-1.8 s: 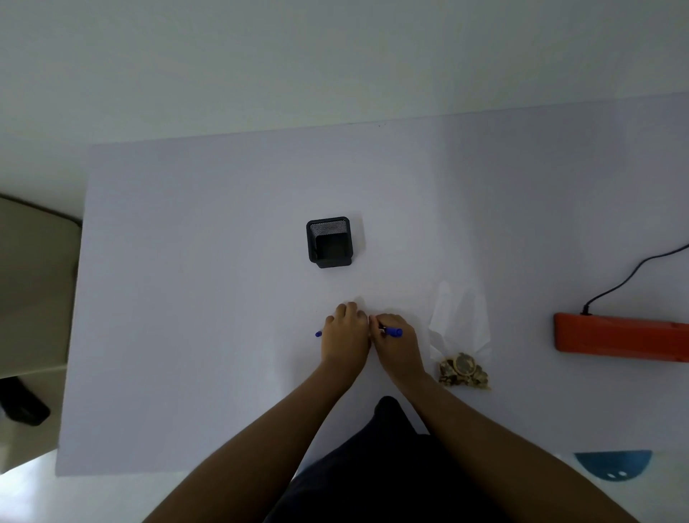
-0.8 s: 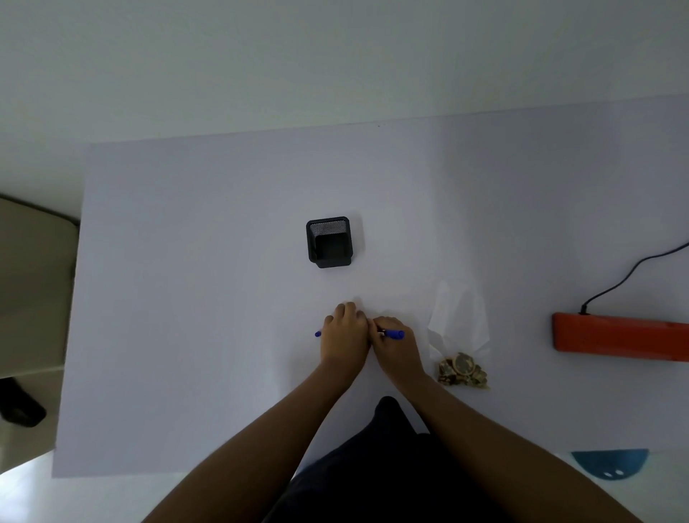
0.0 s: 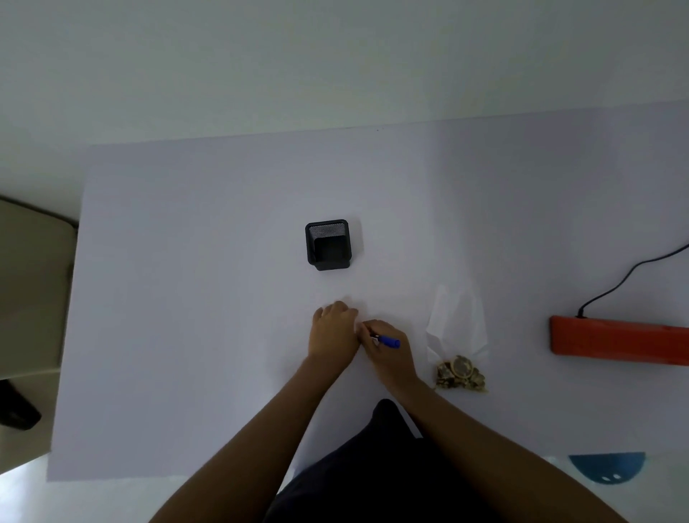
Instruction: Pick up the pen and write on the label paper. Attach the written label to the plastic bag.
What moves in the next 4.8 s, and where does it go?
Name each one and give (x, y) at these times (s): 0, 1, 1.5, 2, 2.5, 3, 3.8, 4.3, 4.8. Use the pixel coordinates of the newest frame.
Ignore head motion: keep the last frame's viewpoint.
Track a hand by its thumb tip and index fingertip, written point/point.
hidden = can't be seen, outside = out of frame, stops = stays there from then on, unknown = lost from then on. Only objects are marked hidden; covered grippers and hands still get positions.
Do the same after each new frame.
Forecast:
blue marker pen: (383, 340) (385, 264) (411, 266) (316, 233) (323, 244) (324, 233) (321, 226) stops
small blue pen cap: (317, 323) (316, 278) (336, 289) (285, 233) (295, 225) (302, 220) (303, 212) stops
left hand: (353, 326)/(354, 319) (297, 277)/(308, 269) (316, 281)/(343, 287) (269, 222)/(281, 234) (301, 227)/(306, 237) (310, 220)/(318, 227) (381, 333)/(370, 332) (377, 332)/(368, 328) (381, 341)/(370, 329)
right hand: (363, 325)/(358, 336) (355, 232)/(333, 264) (372, 240)/(354, 270) (382, 235)/(362, 252) (353, 247)/(354, 249) (343, 241)/(344, 242) (409, 342)/(398, 327) (409, 350)/(398, 334) (405, 349)/(395, 334)

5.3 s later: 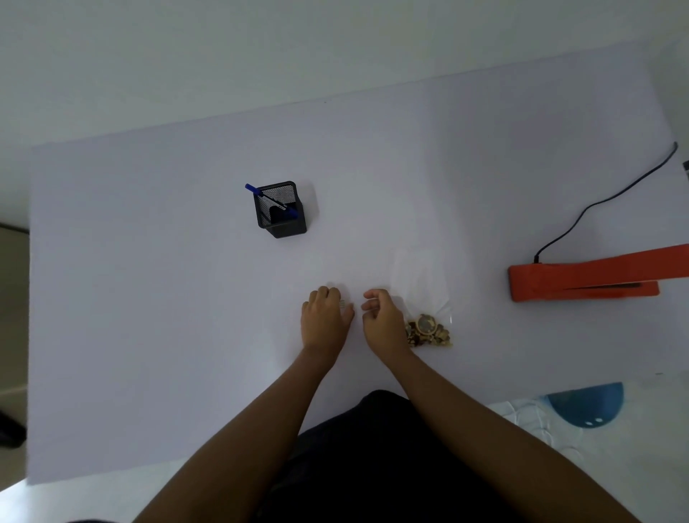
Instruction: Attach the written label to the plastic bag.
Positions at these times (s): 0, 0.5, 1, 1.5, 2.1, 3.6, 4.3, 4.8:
small white label sticker: (344, 303) (345, 303) (347, 303) (342, 304) (396, 289) (415, 288) stops
left hand: (348, 304)/(337, 304) (333, 304)/(333, 310) (335, 301)/(334, 310) (312, 302)/(323, 309) (367, 292)/(373, 290) (411, 285)/(406, 287) (412, 288)/(393, 285) (421, 283)/(394, 285)
right hand: (372, 314)/(365, 298) (370, 315)/(362, 301) (363, 318)/(353, 298) (354, 318)/(351, 295) (406, 292)/(405, 295) (420, 286)/(424, 293) (416, 286)/(438, 291) (413, 281)/(438, 285)

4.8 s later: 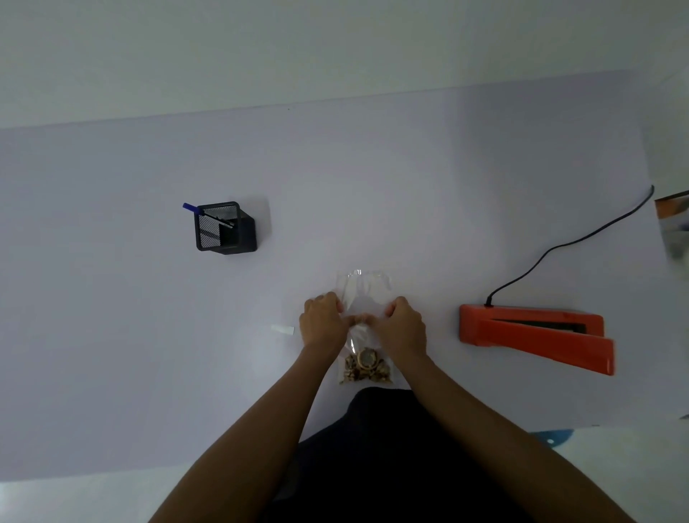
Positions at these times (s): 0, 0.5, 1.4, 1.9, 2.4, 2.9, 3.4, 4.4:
small white label sticker: (362, 319) (357, 320) (362, 330) (364, 328) (364, 331) (344, 231) (336, 197) (366, 218)
clear plastic bag containing a gold watch: (365, 336) (364, 337) (364, 346) (364, 346) (364, 347) (347, 247) (340, 214) (367, 236)
left hand: (368, 315)/(339, 315) (348, 318)/(333, 316) (358, 321)/(334, 316) (354, 312)/(335, 317) (346, 352)/(331, 349) (330, 258)/(315, 256) (328, 231)/(313, 230) (510, 326)/(484, 334)
right hand: (360, 312)/(386, 318) (360, 315)/(386, 319) (367, 314)/(387, 323) (371, 313)/(389, 319) (386, 355)/(386, 364) (368, 258)/(368, 262) (365, 232)/(367, 235) (551, 367)/(552, 359)

